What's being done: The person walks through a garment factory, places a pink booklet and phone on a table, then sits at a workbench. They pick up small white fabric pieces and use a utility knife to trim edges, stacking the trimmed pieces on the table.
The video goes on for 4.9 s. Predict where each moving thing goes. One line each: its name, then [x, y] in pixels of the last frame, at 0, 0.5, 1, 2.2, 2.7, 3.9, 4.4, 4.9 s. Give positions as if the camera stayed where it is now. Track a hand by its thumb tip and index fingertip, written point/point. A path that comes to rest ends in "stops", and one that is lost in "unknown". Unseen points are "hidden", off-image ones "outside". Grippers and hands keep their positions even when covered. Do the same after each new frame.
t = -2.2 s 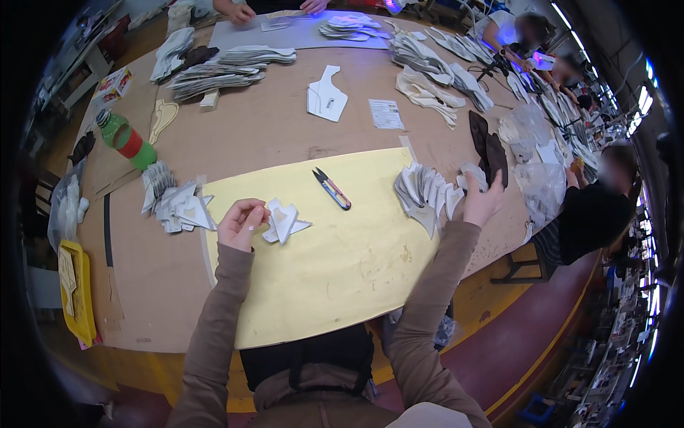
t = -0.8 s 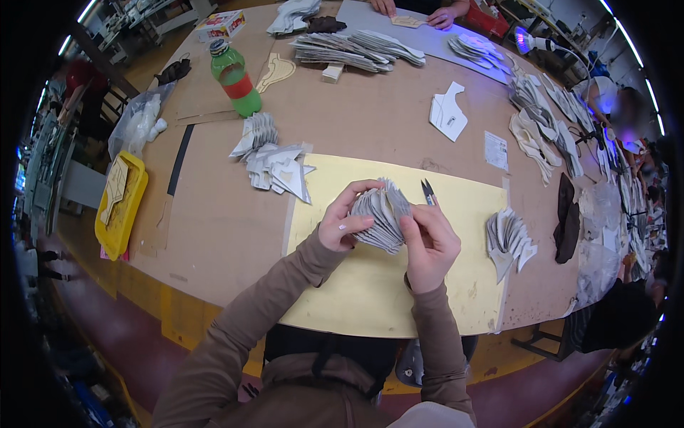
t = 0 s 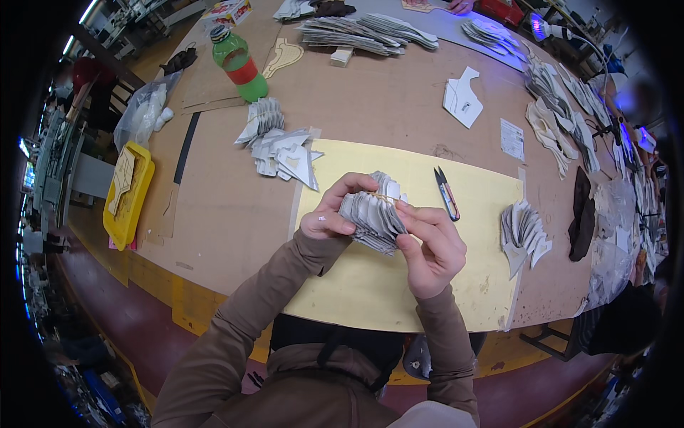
rubber-banded bundle of fabric pieces: [373, 219] [379, 210] [378, 210] [381, 209] [379, 215] [384, 210] [373, 196] [372, 210]
left hand: [344, 234]/[372, 181] [355, 219]/[376, 174] [362, 216]/[385, 170] [357, 217]/[387, 172] [352, 222]/[390, 182] [351, 211]/[377, 150] [365, 220]/[369, 157] [347, 232]/[368, 165]
right hand: [394, 235]/[399, 214] [401, 222]/[407, 196] [395, 219]/[407, 195] [385, 223]/[394, 210] [389, 225]/[397, 218] [400, 218]/[406, 205] [384, 227]/[389, 213] [380, 238]/[393, 215]

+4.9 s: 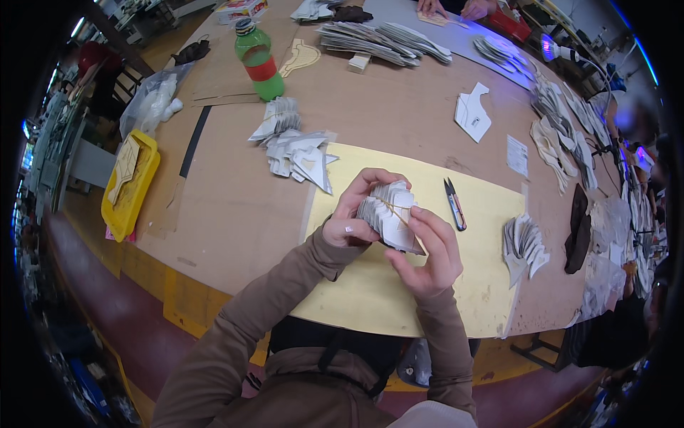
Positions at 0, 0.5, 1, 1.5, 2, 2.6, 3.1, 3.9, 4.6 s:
rubber-banded bundle of fabric pieces: [389, 216] [396, 214] [398, 213] [400, 215] [402, 214] [401, 212] [404, 216] [423, 193] [558, 237]
left hand: [363, 236]/[386, 172] [368, 227]/[389, 174] [366, 223]/[392, 176] [367, 222]/[399, 178] [372, 228]/[401, 177] [371, 225]/[403, 174] [372, 225]/[407, 177] [373, 211]/[373, 151] [398, 227]/[408, 225]
right hand: [395, 243]/[411, 222] [418, 226]/[425, 208] [409, 224]/[415, 212] [415, 223]/[419, 213] [406, 225]/[417, 216] [410, 225]/[409, 212] [414, 224]/[423, 210] [401, 214]/[446, 177] [552, 230]/[566, 237]

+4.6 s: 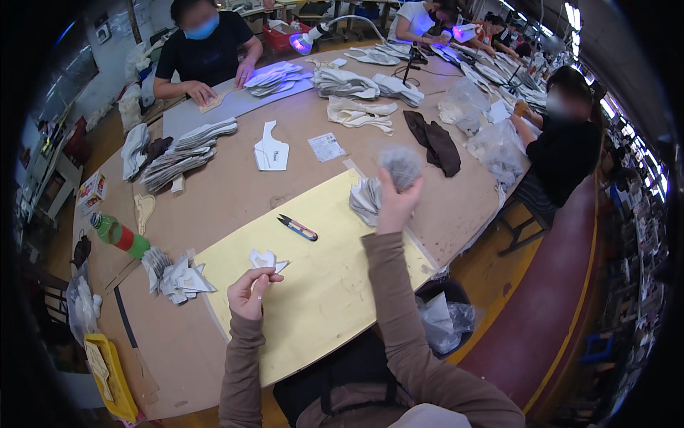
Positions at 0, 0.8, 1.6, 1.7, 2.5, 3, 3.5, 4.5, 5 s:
rubber-banded bundle of fabric pieces: [400, 168] [435, 198] [427, 205] [427, 204] [432, 201] stops
thread snips with black blades: [298, 228] [298, 228] [298, 228] [298, 228] [298, 228] [295, 228] [289, 232] [281, 270] [281, 265]
white fabric piece with cutout: [262, 260] [262, 260] [261, 263] [261, 261] [284, 277] [282, 284] [281, 275] [285, 281] [279, 272]
left hand: [264, 278]/[272, 270] [237, 253]/[232, 244] [253, 258]/[250, 248] [250, 256]/[247, 246] [278, 285]/[267, 280] [264, 282]/[262, 282] [266, 278]/[263, 267] [274, 279]/[276, 274] [275, 277]/[275, 271]
right hand: [384, 170]/[406, 160] [434, 210]/[448, 197] [417, 214]/[420, 201] [414, 213]/[416, 201] [325, 225]/[315, 220] [298, 231]/[299, 226] [294, 236]/[283, 225] [287, 275]/[270, 258] [284, 272]/[270, 254]

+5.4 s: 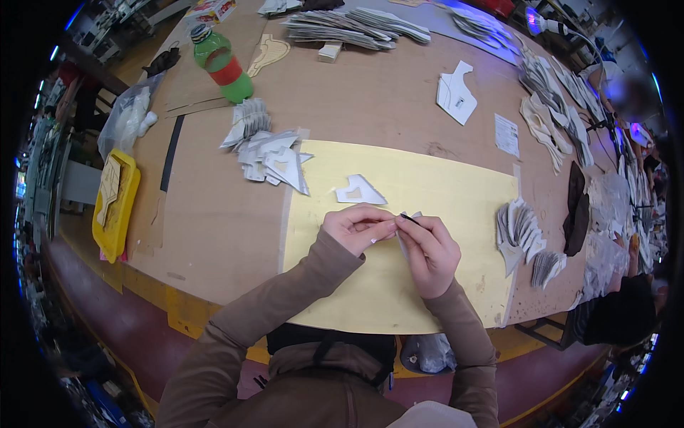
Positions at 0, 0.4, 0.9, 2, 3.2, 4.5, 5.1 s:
thread snips with black blades: [409, 220] [418, 220] [396, 239] [411, 214] [432, 267] [376, 263] [373, 257]
white fabric piece with cutout: [407, 235] [401, 226] [386, 221] [427, 201] [448, 230] stops
white fabric piece with cutout: hidden [286, 168] [286, 168] [341, 205] [353, 243] [365, 270] [365, 270]
white fabric piece with cutout: hidden hidden hidden [371, 198] [353, 215] stops
left hand: [388, 226]/[392, 218] [383, 214]/[384, 207] [374, 201]/[372, 186] [343, 206]/[334, 186] [349, 232]/[350, 227] [356, 249]/[362, 243] [359, 248]/[365, 243]
right hand: [405, 233]/[402, 216] [413, 231]/[409, 215] [398, 249]/[389, 221] [412, 222]/[411, 199] [425, 270]/[425, 244] [371, 265]/[375, 244] [371, 263]/[375, 243]

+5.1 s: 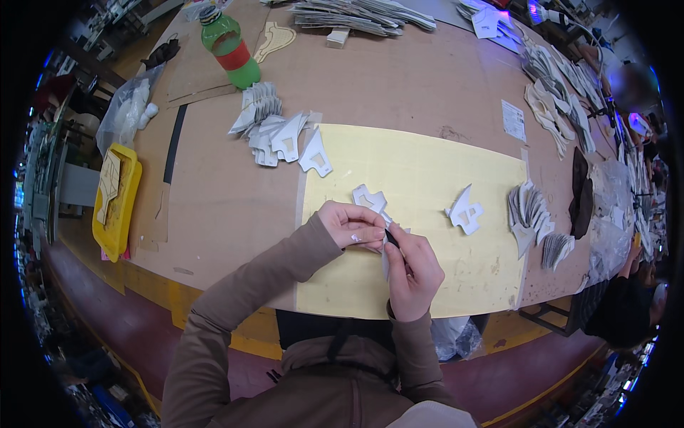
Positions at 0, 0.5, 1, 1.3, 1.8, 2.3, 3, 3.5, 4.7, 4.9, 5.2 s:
thread snips with black blades: [393, 241] [398, 240] [396, 262] [420, 258] [373, 255] [388, 265] [392, 260] [396, 253] [401, 251] [393, 261] [390, 251]
white fabric piece with cutout: [385, 255] [387, 246] [390, 231] [393, 242] [392, 229] [394, 234] [393, 234] [387, 233] [386, 235] [391, 233] [393, 231]
right hand: [391, 247]/[395, 226] [397, 250]/[395, 232] [385, 259]/[399, 223] [400, 254]/[427, 222] [370, 258]/[366, 238] [366, 264]/[370, 246] [374, 254]/[379, 245] [373, 245]/[382, 240] [379, 254]/[383, 246] [369, 261]/[373, 256] [369, 245]/[372, 243]

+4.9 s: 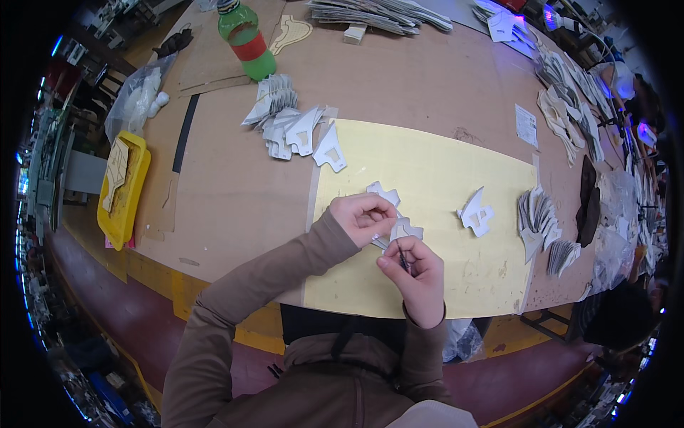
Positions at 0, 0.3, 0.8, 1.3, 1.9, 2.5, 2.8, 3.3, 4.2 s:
thread snips with black blades: [404, 260] [402, 250] [396, 249] [401, 246] [471, 247] [425, 253] [408, 247] [406, 249] [402, 246]
white fabric piece with cutout: [404, 231] [406, 229] [403, 227] [399, 224] [449, 230] [473, 217] stops
white fabric piece with cutout: [383, 194] [383, 194] [383, 194] [383, 194] [388, 206] [395, 201] stops
left hand: [390, 223]/[392, 218] [388, 224]/[391, 219] [388, 221]/[390, 216] [388, 224]/[390, 218] [381, 207]/[382, 195] [375, 234]/[370, 221] [380, 236]/[379, 229] [384, 235]/[385, 231] [387, 234]/[389, 230]
right hand: [380, 259]/[384, 253] [380, 243]/[384, 241] [381, 244]/[385, 239] [383, 240]/[388, 234] [459, 231]/[463, 219] [417, 249]/[421, 233] [398, 245]/[406, 227] stops

